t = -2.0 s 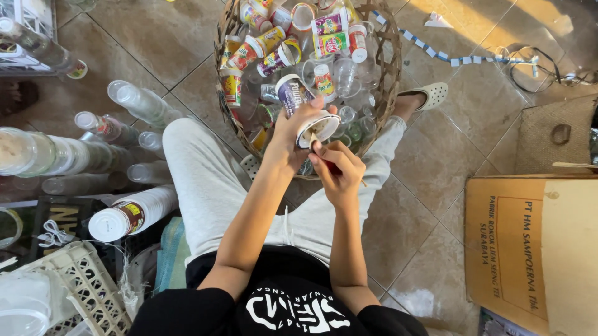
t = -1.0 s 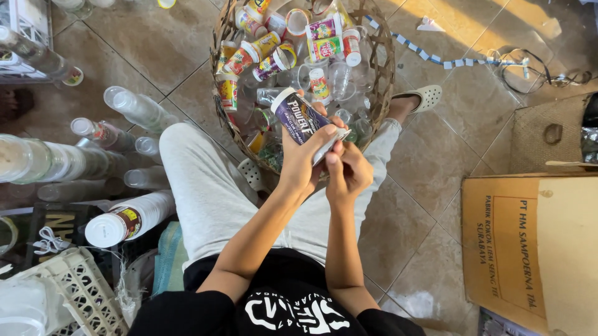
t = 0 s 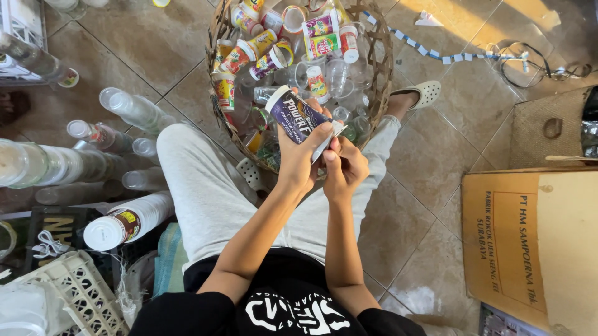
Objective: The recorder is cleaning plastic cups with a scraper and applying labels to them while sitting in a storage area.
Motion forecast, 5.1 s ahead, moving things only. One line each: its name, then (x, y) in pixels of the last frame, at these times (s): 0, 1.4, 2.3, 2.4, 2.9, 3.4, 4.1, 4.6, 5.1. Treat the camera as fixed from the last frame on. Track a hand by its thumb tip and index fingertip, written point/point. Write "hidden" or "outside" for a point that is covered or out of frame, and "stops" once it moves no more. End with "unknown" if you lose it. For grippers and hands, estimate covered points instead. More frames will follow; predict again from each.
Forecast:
purple Power F plastic cup: (300, 120) (310, 123) (310, 124) (309, 124) (306, 123) (309, 123) (310, 125) (309, 124) (313, 129)
red-handled cutter knife: (329, 161) (341, 161) (343, 164) (343, 164) (351, 157) (347, 159) (355, 170) (339, 165) (355, 168)
left hand: (329, 120)/(306, 105) (326, 115)/(318, 108) (334, 128)/(315, 93) (330, 123)/(319, 96) (331, 126)/(319, 111) (338, 127)/(321, 110) (339, 131)/(316, 110) (343, 129)/(317, 108) (345, 136)/(307, 90)
right hand: (331, 150)/(328, 158) (336, 155)/(336, 159) (335, 155)/(335, 155) (336, 155)/(336, 154) (351, 151)/(347, 157) (339, 150)/(335, 154) (367, 151)/(355, 166) (346, 149)/(339, 156) (371, 145)/(355, 160)

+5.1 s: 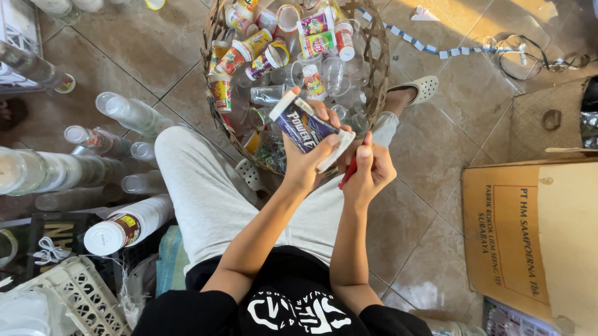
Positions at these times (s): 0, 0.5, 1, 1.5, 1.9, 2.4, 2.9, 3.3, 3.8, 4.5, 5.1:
purple Power F plastic cup: (309, 129) (283, 141) (288, 145) (287, 137) (281, 130) (282, 133) (285, 137) (279, 137) (281, 137) (282, 136) (278, 129)
red-handled cutter knife: (352, 167) (341, 169) (338, 169) (335, 167) (326, 165) (331, 166) (336, 156) (332, 163) (332, 168) (333, 162) (330, 159)
left hand: (341, 136)/(302, 90) (333, 148)/(272, 100) (334, 155)/(271, 104) (332, 141)/(284, 102) (311, 122)/(255, 98) (319, 122)/(251, 97) (326, 126)/(251, 101) (321, 129)/(240, 96) (327, 136)/(252, 95) (324, 128)/(257, 99) (314, 114)/(250, 97)
right hand: (367, 144)/(352, 160) (325, 167)/(328, 171) (332, 168)/(332, 176) (328, 167)/(328, 175) (320, 163)/(322, 170) (322, 165)/(326, 172) (332, 149)/(330, 156) (327, 159)/(327, 166) (326, 169)/(329, 174) (329, 153)/(328, 164) (322, 154)/(322, 161)

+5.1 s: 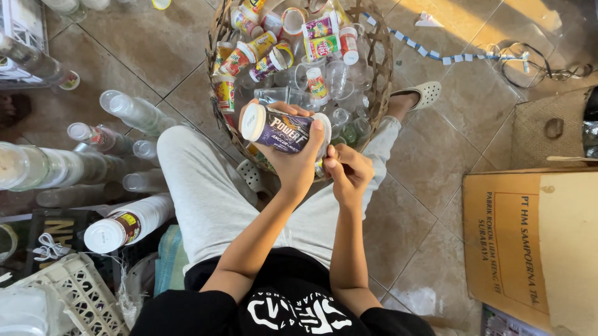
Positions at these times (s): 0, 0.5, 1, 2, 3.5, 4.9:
purple Power F plastic cup: (284, 131) (289, 132) (293, 134) (292, 139) (295, 144) (316, 163)
red-handled cutter knife: (335, 161) (338, 165) (341, 155) (343, 157) (344, 169) (359, 157)
left hand: (320, 116)/(257, 98) (325, 119)/(261, 103) (332, 122)/(270, 106) (331, 127)/(269, 101) (333, 147)/(281, 111) (349, 171)/(337, 161)
right hand: (326, 156)/(327, 163) (326, 164)/(328, 158) (338, 154)/(339, 140) (342, 157)/(339, 144) (346, 166)/(344, 155) (365, 157)/(361, 148)

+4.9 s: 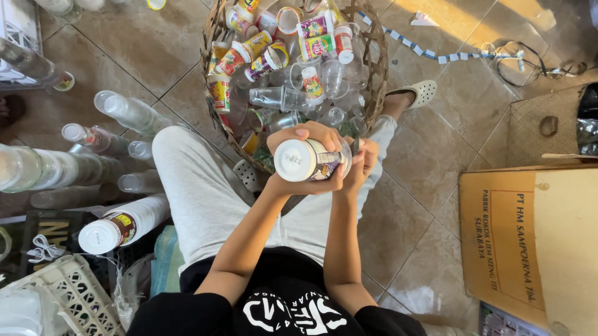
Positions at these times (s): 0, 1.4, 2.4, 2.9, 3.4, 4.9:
purple Power F plastic cup: (311, 160) (301, 121) (297, 119) (293, 144) (294, 145) (302, 122)
red-handled cutter knife: (355, 154) (336, 153) (335, 158) (336, 170) (342, 173) (361, 172)
left hand: (344, 167)/(332, 158) (318, 121)/(305, 94) (325, 127)/(289, 86) (326, 149)/(292, 114) (324, 145)/(301, 117) (330, 144)/(307, 91)
right hand: (361, 153)/(357, 145) (328, 145)/(327, 141) (335, 149)/(332, 156) (333, 146)/(347, 131) (337, 143)/(353, 126) (337, 155)/(345, 150)

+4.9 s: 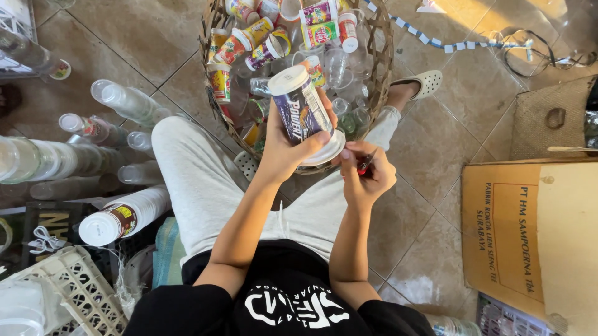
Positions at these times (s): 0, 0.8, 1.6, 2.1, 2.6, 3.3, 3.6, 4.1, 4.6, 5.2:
purple Power F plastic cup: (305, 113) (306, 124) (279, 103) (275, 98) (283, 96) (281, 96) (280, 101) (278, 107) (281, 109) (286, 111)
red-handled cutter knife: (364, 165) (364, 167) (355, 154) (330, 138) (331, 142) (328, 153) (327, 161) (329, 164) (324, 161) (320, 156)
left hand: (333, 137)/(310, 81) (339, 145)/(299, 76) (299, 120)/(286, 77) (275, 90)/(285, 78) (274, 88)/(285, 71) (270, 88)/(282, 65) (271, 91)/(278, 67) (268, 96)/(274, 72) (270, 98)/(278, 73) (273, 100)/(284, 81)
right hand: (339, 148)/(348, 143) (349, 148)/(354, 148) (337, 135)/(340, 135) (311, 140)/(318, 134) (330, 133)/(334, 124) (324, 154)/(322, 137) (310, 157)/(308, 145) (315, 160)/(312, 151) (314, 159)/(311, 151) (311, 161)/(307, 155)

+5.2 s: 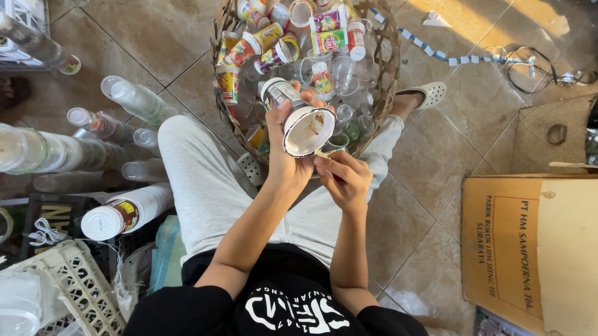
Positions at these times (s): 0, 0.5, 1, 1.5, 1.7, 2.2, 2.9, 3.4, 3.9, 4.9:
left hand: (285, 104)/(296, 86) (280, 97)/(296, 80) (290, 98)/(310, 81) (288, 103)/(296, 92) (291, 104)/(300, 94) (286, 101)/(293, 91) (284, 102)/(293, 94) (289, 99)/(301, 92) (281, 94)/(292, 87) (292, 98)/(299, 94)

